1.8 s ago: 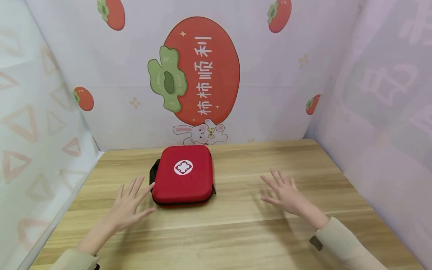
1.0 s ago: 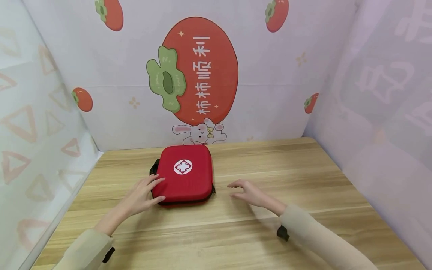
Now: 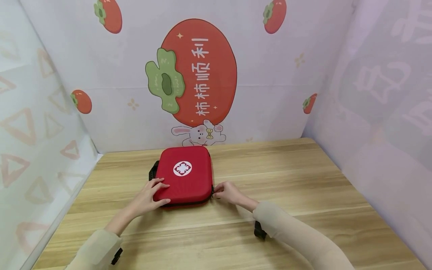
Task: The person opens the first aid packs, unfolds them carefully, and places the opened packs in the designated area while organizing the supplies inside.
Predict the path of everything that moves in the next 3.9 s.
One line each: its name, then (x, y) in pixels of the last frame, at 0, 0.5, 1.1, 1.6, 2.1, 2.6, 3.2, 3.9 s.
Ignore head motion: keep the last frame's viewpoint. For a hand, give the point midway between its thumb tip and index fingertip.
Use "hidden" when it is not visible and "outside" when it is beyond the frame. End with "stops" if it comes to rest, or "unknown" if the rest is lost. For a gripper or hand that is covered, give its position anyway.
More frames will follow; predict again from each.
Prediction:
red zippered first aid case: (183, 175) (183, 175) (183, 175) (188, 175) (194, 177) (200, 179) (200, 184) (197, 189)
left hand: (169, 195) (169, 195) (170, 195) (176, 197) (185, 199) (195, 208) (208, 215) (215, 216)
right hand: (213, 196) (215, 195) (212, 205) (212, 209) (222, 207) (237, 199) (242, 189) (239, 185)

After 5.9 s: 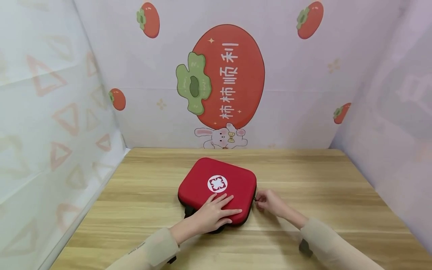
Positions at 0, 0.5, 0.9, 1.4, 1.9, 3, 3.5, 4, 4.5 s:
red zippered first aid case: (217, 191) (218, 191) (218, 189) (219, 188) (223, 189) (229, 193) (228, 200) (227, 200) (226, 194)
right hand: (258, 205) (258, 206) (254, 222) (250, 226) (258, 224) (274, 195) (269, 187) (269, 191) (263, 213)

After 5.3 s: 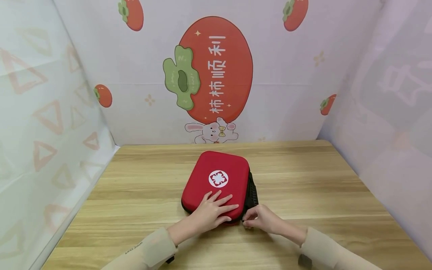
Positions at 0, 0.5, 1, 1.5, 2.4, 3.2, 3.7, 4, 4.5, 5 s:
left hand: (234, 215) (220, 210) (205, 206) (208, 215) (217, 218) (223, 211) (222, 210) (222, 210) (221, 209) (218, 209)
right hand: (244, 227) (246, 225) (252, 220) (260, 202) (259, 189) (239, 224) (233, 230) (230, 231) (220, 230) (225, 230)

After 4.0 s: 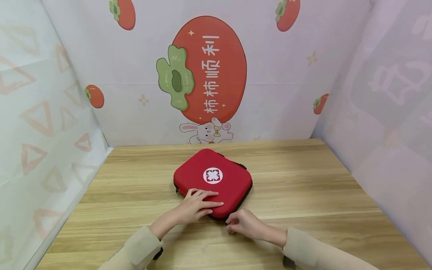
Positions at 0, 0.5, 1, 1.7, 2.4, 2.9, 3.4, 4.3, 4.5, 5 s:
red zippered first aid case: (213, 183) (212, 183) (213, 183) (213, 184) (214, 183) (218, 182) (222, 183) (221, 177) (221, 177) (218, 175)
left hand: (217, 210) (216, 209) (213, 209) (201, 201) (209, 207) (211, 200) (213, 198) (209, 191) (216, 193) (220, 187)
right hand: (226, 231) (216, 231) (221, 230) (249, 177) (244, 177) (248, 184) (251, 188) (243, 177) (242, 176) (233, 177)

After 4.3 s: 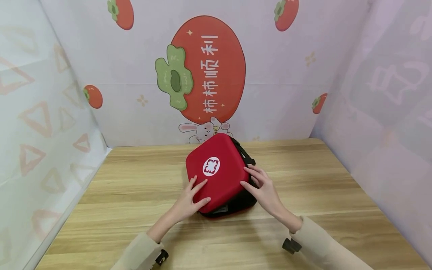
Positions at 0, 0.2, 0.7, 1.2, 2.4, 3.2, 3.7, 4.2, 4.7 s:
red zippered first aid case: (220, 177) (220, 176) (217, 175) (214, 179) (196, 187) (204, 186) (212, 190) (218, 193) (220, 195)
left hand: (208, 191) (215, 193) (220, 186) (207, 182) (140, 177) (139, 188) (146, 198) (152, 206) (155, 197)
right hand: (243, 176) (242, 176) (232, 176) (228, 178) (247, 178) (260, 183) (269, 186) (276, 190) (279, 192)

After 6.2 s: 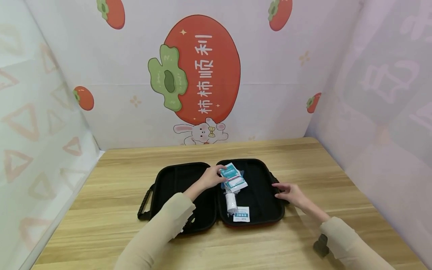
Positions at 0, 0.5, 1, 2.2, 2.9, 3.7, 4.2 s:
teal and white medical packet: (233, 178) (235, 179) (235, 179) (232, 176) (209, 170) (172, 174) (157, 179)
left hand: (228, 175) (229, 176) (229, 178) (226, 172) (201, 169) (161, 172) (150, 177)

